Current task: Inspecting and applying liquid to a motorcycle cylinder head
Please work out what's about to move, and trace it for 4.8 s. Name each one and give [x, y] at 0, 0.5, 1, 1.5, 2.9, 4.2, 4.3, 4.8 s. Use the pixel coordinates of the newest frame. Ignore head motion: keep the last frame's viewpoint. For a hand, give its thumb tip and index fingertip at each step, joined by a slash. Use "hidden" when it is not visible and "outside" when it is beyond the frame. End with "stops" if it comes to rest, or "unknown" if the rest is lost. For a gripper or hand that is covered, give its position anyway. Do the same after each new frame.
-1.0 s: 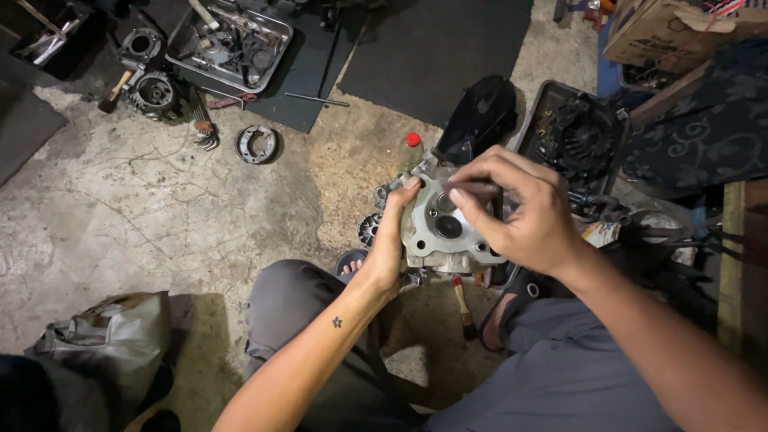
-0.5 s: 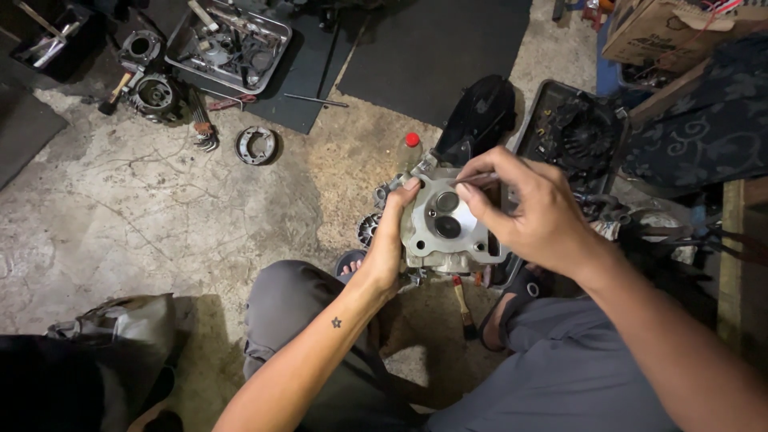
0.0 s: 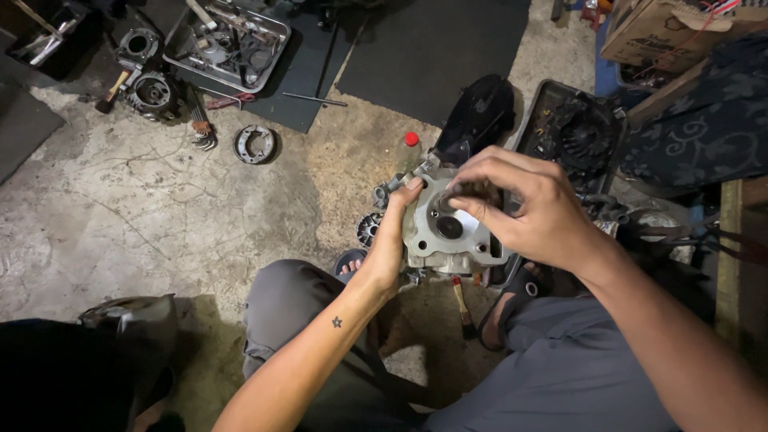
right hand: [455, 200]/[458, 189] [444, 195]/[451, 187] [446, 188]/[454, 187] [444, 187]/[450, 189] [446, 197]/[448, 190] [440, 196]/[443, 190] [443, 189]/[446, 184] [447, 187]/[454, 184]

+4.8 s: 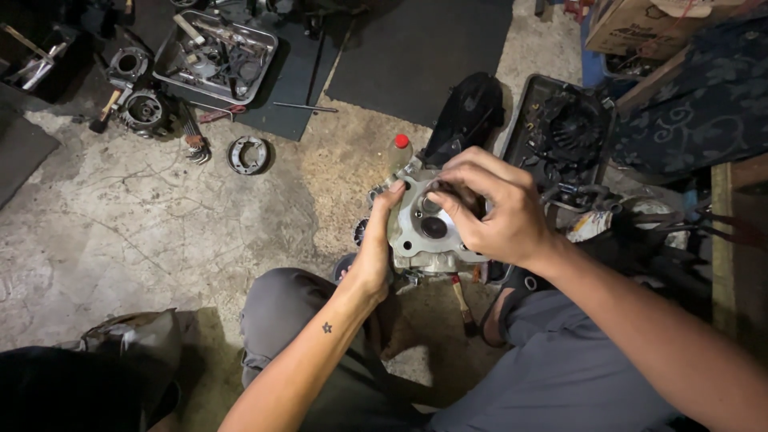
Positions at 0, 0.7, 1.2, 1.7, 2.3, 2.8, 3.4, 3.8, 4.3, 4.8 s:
small thin metal scraper: [454, 192] [454, 206] [451, 204] [450, 199] [452, 208] [452, 200] [454, 203] stops
right hand: [433, 187]/[440, 185] [429, 201]/[429, 195] [431, 199]/[424, 193] [429, 199]/[424, 193] [431, 204]/[430, 201] [432, 200]/[432, 195] [432, 202]/[430, 195] [434, 209]/[435, 205] stops

